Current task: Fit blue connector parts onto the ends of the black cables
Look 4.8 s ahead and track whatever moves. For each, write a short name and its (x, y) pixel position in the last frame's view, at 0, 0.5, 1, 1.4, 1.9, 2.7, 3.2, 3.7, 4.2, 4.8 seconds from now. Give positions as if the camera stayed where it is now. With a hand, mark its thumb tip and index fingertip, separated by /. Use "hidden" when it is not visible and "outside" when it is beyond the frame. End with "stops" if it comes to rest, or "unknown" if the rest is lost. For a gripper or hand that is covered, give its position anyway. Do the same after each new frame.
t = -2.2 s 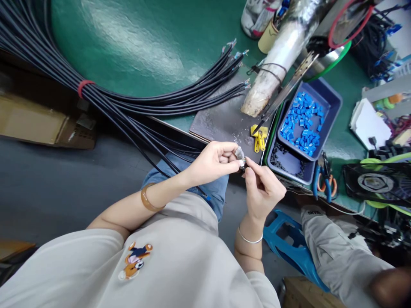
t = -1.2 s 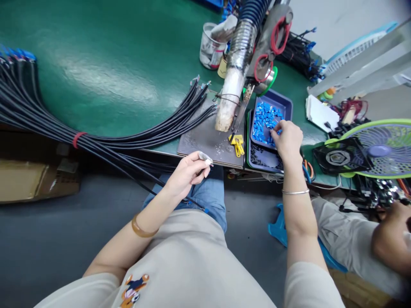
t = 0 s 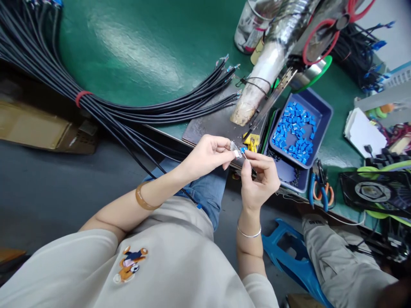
black cable: (172, 152) (175, 146) (175, 143) (175, 143) (174, 142) (174, 143) (174, 144) (174, 145) (174, 146) (174, 150)
thin metal pick: (245, 157) (243, 153) (244, 148) (244, 149) (243, 149) (243, 151) (243, 149) (243, 147) hidden hidden
blue connector part: (243, 151) (242, 144) (246, 141) (242, 143) (244, 144) (242, 145) (245, 143) (244, 144) (244, 144) (246, 153)
left hand: (243, 157)/(231, 162) (239, 149)/(230, 155) (240, 144)/(232, 151) (239, 146)/(234, 150) (239, 145)/(235, 149) (237, 147)/(231, 151) (239, 147)/(238, 148) (236, 149)/(233, 150) (235, 149)/(229, 149) (236, 158)/(228, 157)
right hand: (245, 162)/(247, 164) (244, 158)/(242, 161) (244, 154)/(243, 156) (244, 154)/(244, 158) (243, 153)/(244, 155) (243, 154)/(244, 158) (243, 151)/(244, 154) (243, 151)/(243, 152) (243, 150)/(242, 152) (250, 160)/(250, 162)

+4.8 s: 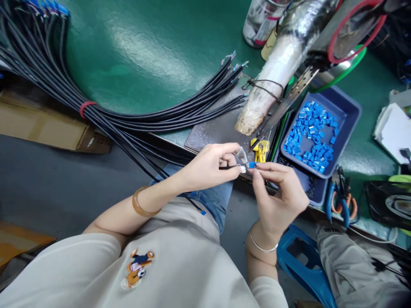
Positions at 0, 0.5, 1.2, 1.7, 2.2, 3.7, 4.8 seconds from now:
black cable: (175, 161) (166, 169) (167, 171) (167, 169) (167, 168) (175, 158) (171, 167)
blue connector part: (252, 164) (219, 240) (242, 185) (242, 182) (243, 179) (251, 159) (247, 179)
left hand: (242, 169)/(233, 168) (220, 217)/(211, 222) (229, 187)/(225, 191) (231, 183)/(225, 186) (237, 184)/(235, 185) (244, 159)/(240, 165) (238, 187)/(230, 188)

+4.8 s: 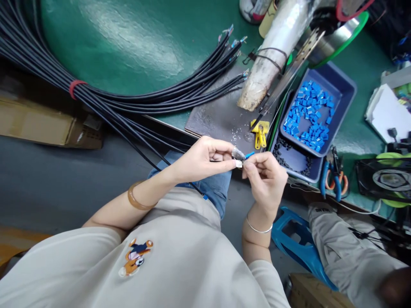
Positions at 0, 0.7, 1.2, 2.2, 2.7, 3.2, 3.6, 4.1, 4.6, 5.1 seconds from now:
black cable: (173, 147) (173, 143) (179, 138) stops
blue connector part: (249, 156) (247, 141) (253, 131) (252, 132) (252, 133) (253, 132) (252, 132) (251, 133) stops
left hand: (241, 163)/(233, 166) (245, 142)/(236, 148) (248, 132)/(237, 140) (248, 133)/(241, 140) (250, 135)/(241, 142) (251, 135)/(242, 141) (249, 134)/(241, 141) (248, 136)/(241, 141) (245, 135)/(239, 141) (248, 134)/(236, 142)
right hand: (248, 161)/(247, 166) (248, 152)/(250, 151) (251, 144)/(254, 145) (251, 145)/(253, 148) (250, 146)/(252, 146) (251, 144)/(252, 145) (251, 144)/(253, 145) (250, 146)/(253, 149) (250, 142)/(252, 143) (250, 145)/(250, 148)

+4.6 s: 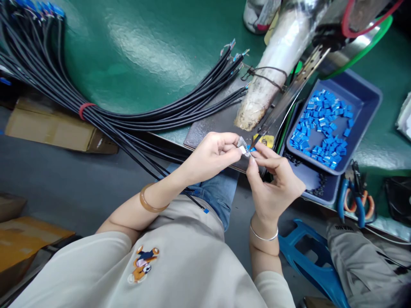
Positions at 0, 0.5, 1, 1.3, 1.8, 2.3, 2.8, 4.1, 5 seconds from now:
black cable: (175, 156) (173, 155) (172, 157) (172, 159) (173, 165) hidden hidden hidden hidden
black cable: hidden hidden hidden hidden hidden (201, 96) (159, 165) (171, 163) (173, 164)
thin metal pick: (251, 156) (249, 159) (251, 158) (251, 162) (330, 214) (320, 145) (316, 111) hidden (284, 169)
left hand: (245, 154)/(238, 160) (247, 153)/(234, 161) (249, 154)/(241, 160) (244, 159)/(234, 166) (223, 192)/(223, 192) (209, 100)/(212, 101) (236, 194)/(228, 190) (244, 177)/(244, 179) (243, 168)/(246, 171)
right hand: (250, 161)/(252, 163) (250, 164)/(249, 169) (252, 163)/(251, 169) (252, 167)/(252, 171) outside/(309, 258) unknown

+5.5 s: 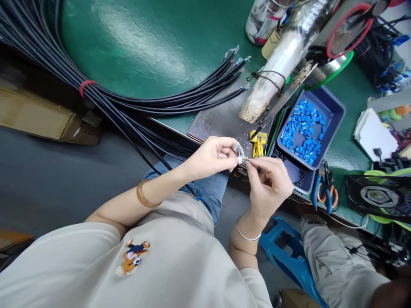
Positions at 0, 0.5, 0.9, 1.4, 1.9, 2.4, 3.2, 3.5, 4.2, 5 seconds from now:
black cable: (179, 150) (178, 152) (178, 151) (179, 150) (178, 151) (169, 147) (156, 146) (160, 150) (173, 147) (179, 149)
thin metal pick: hidden hidden hidden hidden hidden (272, 164) hidden hidden (297, 109) hidden
left hand: (238, 165)/(239, 161) (242, 166)/(240, 167) (245, 163)/(241, 162) (245, 162)/(241, 162) (242, 165)/(242, 165) (231, 183)/(239, 187) (220, 138)/(221, 134) (235, 146)/(233, 145) (246, 154)/(239, 156) (247, 154)/(238, 154)
right hand: (248, 162)/(249, 161) (248, 164)/(249, 167) (252, 161)/(253, 160) (248, 161)/(249, 161) (249, 161)/(249, 161) (289, 178)/(286, 172) (308, 144)/(310, 146) (307, 145)/(311, 146) (297, 149)/(303, 154) (248, 166)/(248, 164)

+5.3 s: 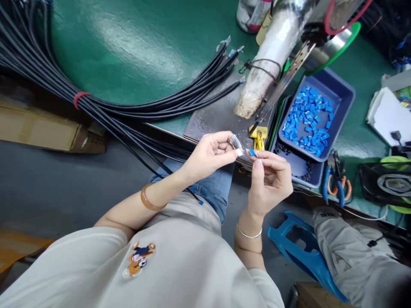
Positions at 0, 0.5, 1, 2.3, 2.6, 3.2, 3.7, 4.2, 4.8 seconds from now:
black cable: (175, 152) (174, 149) (175, 147) stops
blue connector part: (252, 153) (247, 145) (247, 141) stops
left hand: (244, 154)/(237, 154) (241, 150)/(236, 153) (243, 142)/(238, 147) (242, 142)/(241, 146) (242, 140)/(236, 145) (242, 141)/(237, 145) (243, 140)/(234, 145) (242, 141)/(234, 146) (240, 143)/(234, 146)
right hand: (258, 161)/(258, 163) (251, 158)/(251, 161) (247, 155)/(249, 158) (249, 150)/(250, 155) stops

